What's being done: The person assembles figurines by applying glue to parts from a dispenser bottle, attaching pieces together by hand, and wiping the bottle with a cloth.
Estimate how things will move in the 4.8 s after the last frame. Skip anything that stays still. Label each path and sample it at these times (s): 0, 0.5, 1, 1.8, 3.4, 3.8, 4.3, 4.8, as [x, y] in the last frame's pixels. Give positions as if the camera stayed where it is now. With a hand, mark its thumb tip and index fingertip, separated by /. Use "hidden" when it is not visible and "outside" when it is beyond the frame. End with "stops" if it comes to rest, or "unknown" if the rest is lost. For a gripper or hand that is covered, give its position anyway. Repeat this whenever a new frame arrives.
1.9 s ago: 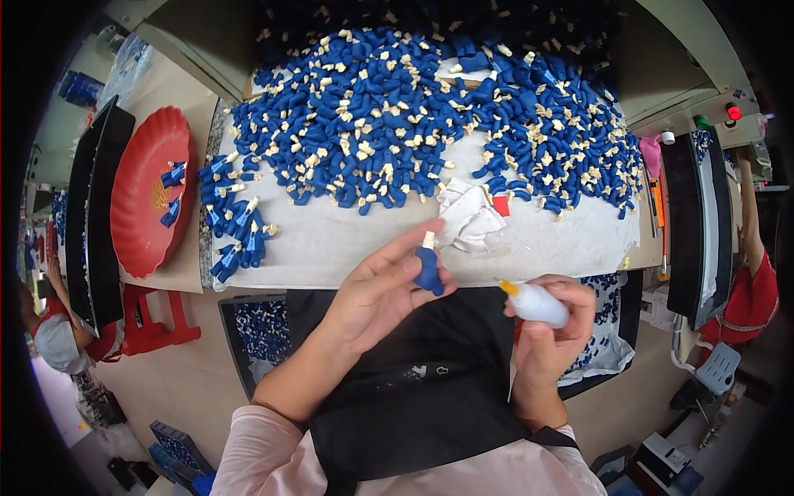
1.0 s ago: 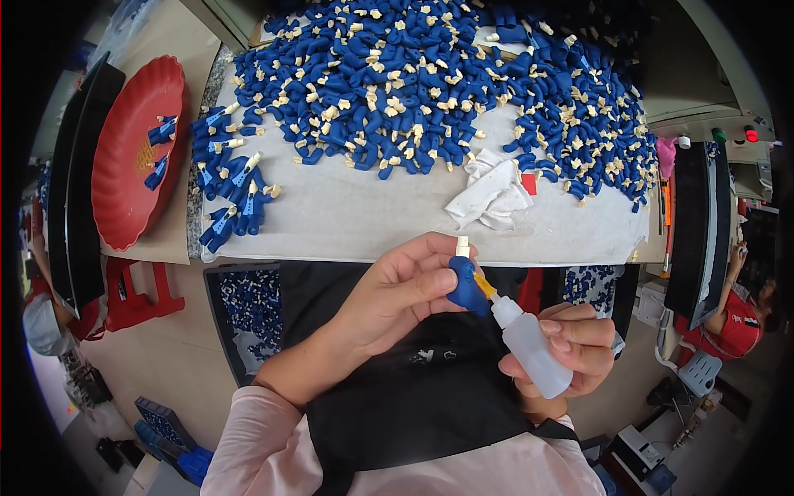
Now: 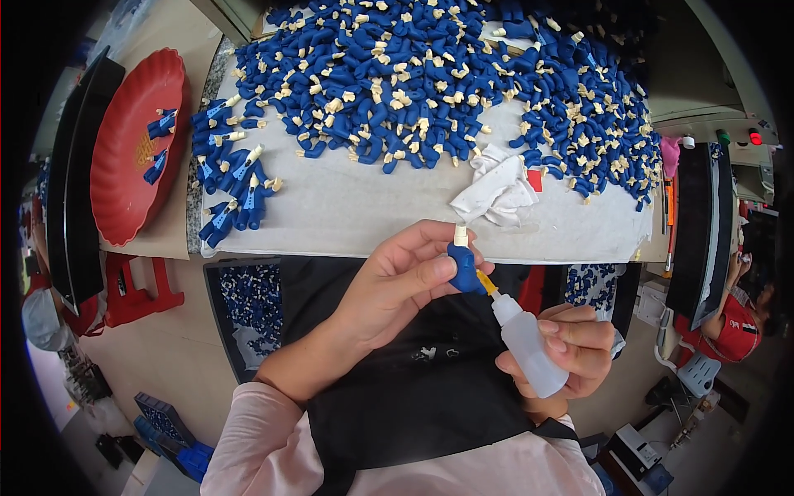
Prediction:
glue bottle with yellow nozzle: [528, 346] [528, 349] [528, 346] [524, 350] [515, 138] [525, 246] [558, 303] [542, 310]
blue figurine arm: hidden hidden hidden hidden [486, 127] [477, 225] [493, 267] [479, 264]
left hand: [449, 263]/[462, 238] [446, 258]/[466, 240] [452, 262]/[477, 246] [450, 259]/[480, 244] unknown
right hand: [482, 369]/[546, 347] [478, 373]/[545, 350] [478, 368]/[545, 348] [476, 370]/[542, 354] [499, 136]/[495, 112] [481, 239]/[485, 221] [495, 280]/[508, 268] [484, 278]/[495, 265]

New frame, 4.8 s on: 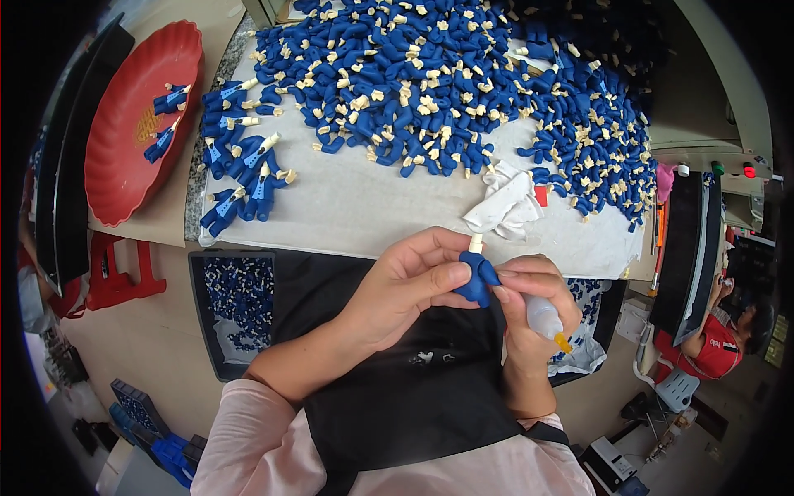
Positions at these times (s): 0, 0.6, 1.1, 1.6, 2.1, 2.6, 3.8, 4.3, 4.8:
blue figurine body: [473, 275] [470, 275] [465, 278] [467, 287] [465, 285] [462, 284] [465, 278] [480, 277] [494, 273]
glue bottle with yellow nozzle: [545, 319] [525, 330] [505, 352] [499, 361] [492, 354] [490, 351] [492, 348] [525, 333] [534, 305]
blue figurine arm: [488, 273] [481, 274] [470, 282] [460, 295] [450, 289] [447, 288] [451, 290] [484, 291] [504, 281]
left hand: [458, 265]/[472, 248] [456, 269]/[470, 248] [455, 287]/[463, 250] [452, 280]/[473, 256] [445, 264]/[479, 257] [441, 261]/[475, 258] [446, 261]/[476, 247] [428, 251]/[459, 222] [361, 229]/[385, 267]
right hand: [490, 286]/[503, 274] [485, 281]/[496, 273] [479, 298]/[489, 288] [461, 320]/[490, 311] [453, 318]/[478, 307] [450, 317]/[474, 307] [460, 305]/[480, 297] [476, 302]/[505, 290] [486, 295]/[509, 280]

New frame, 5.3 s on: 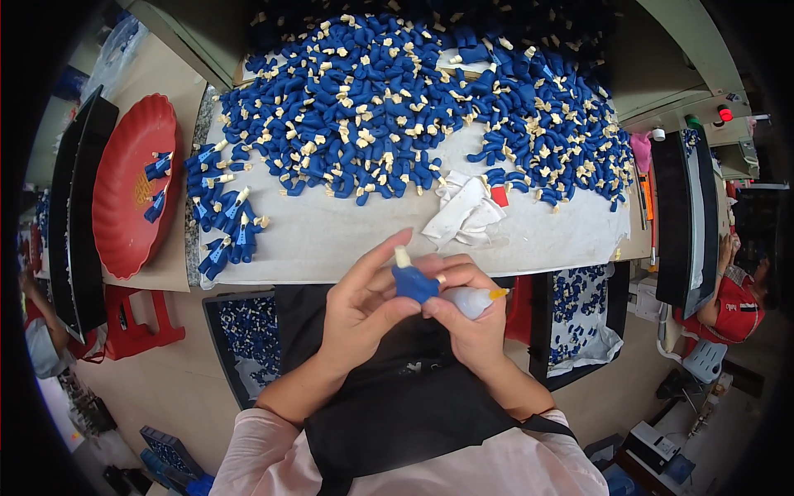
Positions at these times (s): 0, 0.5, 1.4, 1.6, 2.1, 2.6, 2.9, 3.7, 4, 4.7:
blue figurine body: [412, 281] [399, 257] [398, 276] [396, 269] [395, 262] [389, 261] [396, 256] [403, 256] [407, 254] [407, 250]
glue bottle with yellow nozzle: [469, 300] [523, 227] [505, 241] [533, 244] [521, 207] [512, 202] [594, 243] [549, 293] [464, 316] [458, 314]
blue figurine arm: [426, 286] [411, 262] [404, 288] [403, 279] [406, 267] [406, 266] [411, 263] [408, 269] [416, 262] [417, 259]
white cloth: [460, 210] [468, 212] [461, 227] [473, 224] [475, 206] stops
small red sheet: [499, 196] [499, 196] [499, 196] [499, 196] [496, 191] [492, 196] [551, 212] [517, 259] [419, 271] [420, 266]
left hand: [410, 301]/[401, 234] [387, 269]/[397, 220] [373, 274]/[419, 236] [374, 266]/[418, 232] [407, 282]/[410, 227] [403, 280]/[393, 234] [406, 277]/[395, 224] [387, 259]/[417, 226] [403, 261]/[421, 228] [405, 257]/[420, 224]
right hand: [425, 307]/[434, 283] [497, 218]/[494, 204] [460, 255]/[474, 231] [483, 235]/[497, 213] [503, 202]/[514, 190] [505, 204]/[509, 186] [558, 214]/[574, 209] [520, 267]/[532, 267] [432, 278]/[446, 274] [430, 277]/[440, 272]

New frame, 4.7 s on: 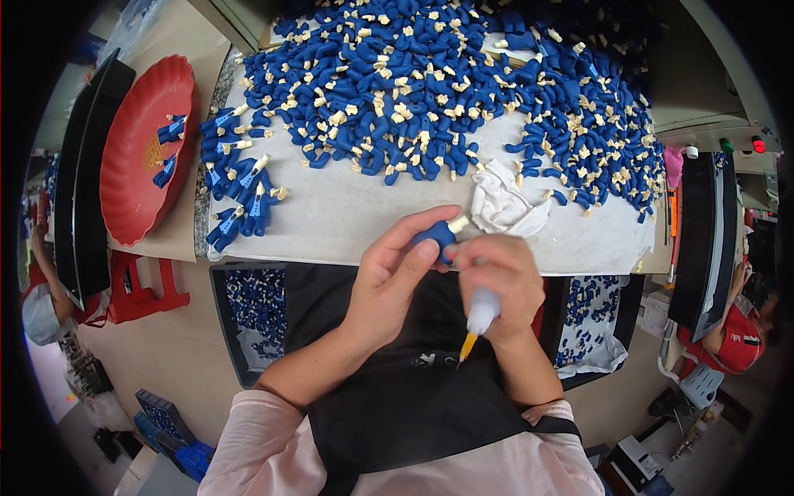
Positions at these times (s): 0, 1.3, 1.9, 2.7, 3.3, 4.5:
blue figurine body: [434, 238] [436, 229] [437, 228] [444, 233] [444, 228] [451, 246]
glue bottle with yellow nozzle: [481, 311] [521, 269] [503, 273] [510, 273] [513, 262] [509, 266]
blue figurine arm: [444, 248] [450, 223] [451, 227] [455, 224] [457, 227] [462, 238]
small red sheet: [448, 257] [481, 237] [468, 246] [471, 237] [476, 232] [472, 246]
left hand: [432, 245]/[450, 212] [436, 250]/[423, 224] [435, 247]/[436, 240] [442, 254]/[432, 237] [441, 243]/[446, 240] [446, 258]/[446, 257]
right hand: [455, 269]/[469, 266] [471, 247]/[506, 241] [463, 250]/[490, 248] [464, 248]/[495, 246] [469, 242]/[495, 239] [468, 252]/[487, 250]

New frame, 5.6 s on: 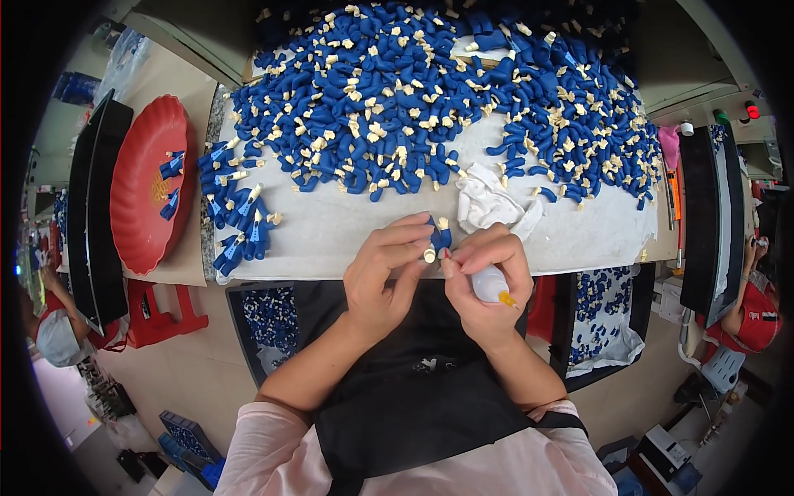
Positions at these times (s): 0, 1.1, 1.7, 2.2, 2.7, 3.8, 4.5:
blue figurine body: [434, 241] [435, 268] [433, 262] [432, 256] [419, 262] [397, 257] [385, 256]
glue bottle with yellow nozzle: [490, 284] [555, 296] [493, 331] [481, 328] [490, 309] [523, 265] [514, 266]
blue figurine arm: [444, 233] [442, 286] [439, 277] [436, 269] [423, 277] [392, 266] [381, 269]
small red sheet: [447, 254] [506, 260] [448, 275] [440, 271] [449, 256] [475, 242] [459, 252]
left hand: [422, 257]/[421, 246] [410, 250]/[443, 231] [415, 252]/[444, 231] [417, 253]/[440, 231] [402, 246]/[433, 226] [383, 230]/[417, 230] [372, 229]/[400, 240]
right hand: [442, 267]/[463, 267] [507, 265]/[530, 268] [459, 277]/[477, 283] [449, 284]/[470, 291] [451, 280]/[465, 279] [479, 248]/[501, 250] [465, 256]/[488, 254]

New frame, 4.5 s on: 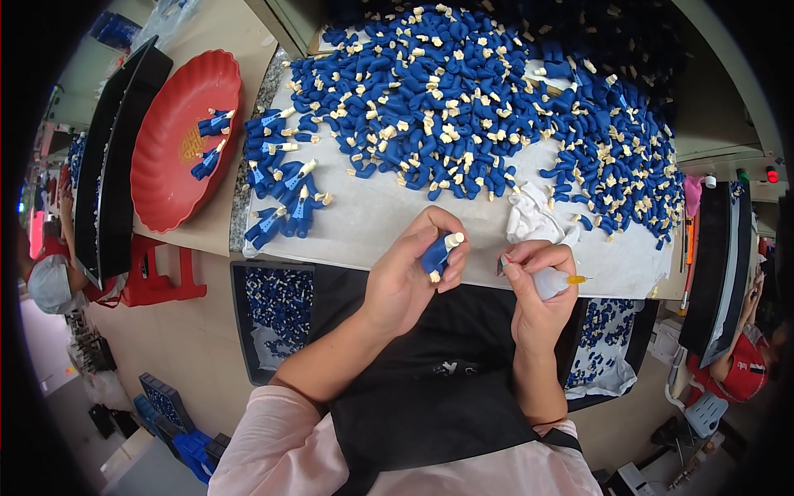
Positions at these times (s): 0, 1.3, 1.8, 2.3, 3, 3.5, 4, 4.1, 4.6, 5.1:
blue figurine body: [437, 254] [484, 237] [484, 238] [485, 235] [484, 236] [481, 239] [486, 242] [488, 237] [461, 241] [445, 245]
glue bottle with yellow nozzle: [551, 283] [529, 291] [535, 288] [536, 291] [530, 296] [524, 297] [526, 294] [535, 294] [531, 275] [530, 257]
blue figurine arm: [431, 267] hidden hidden hidden hidden hidden hidden hidden [454, 252] [436, 255]
small red sheet: [502, 262] [488, 253] [494, 247] [495, 247] [490, 249] [488, 254] [492, 256] [496, 248] [496, 239] [501, 229]
left hand: [428, 225]/[453, 240] [469, 224]/[482, 220] [470, 225]/[484, 224] [469, 225]/[485, 222] [472, 230]/[484, 224] [471, 228]/[482, 223] [474, 230]/[485, 225] [476, 231]/[487, 227] [450, 217]/[484, 224] [432, 207]/[468, 229]
right hand: [507, 267]/[529, 268] [487, 258]/[513, 264] [493, 252]/[520, 259] [491, 252]/[518, 260] [491, 255]/[515, 264] [490, 261]/[511, 270] [493, 260]/[513, 265] [498, 254]/[520, 262] [503, 249]/[518, 253] [508, 245]/[520, 239]

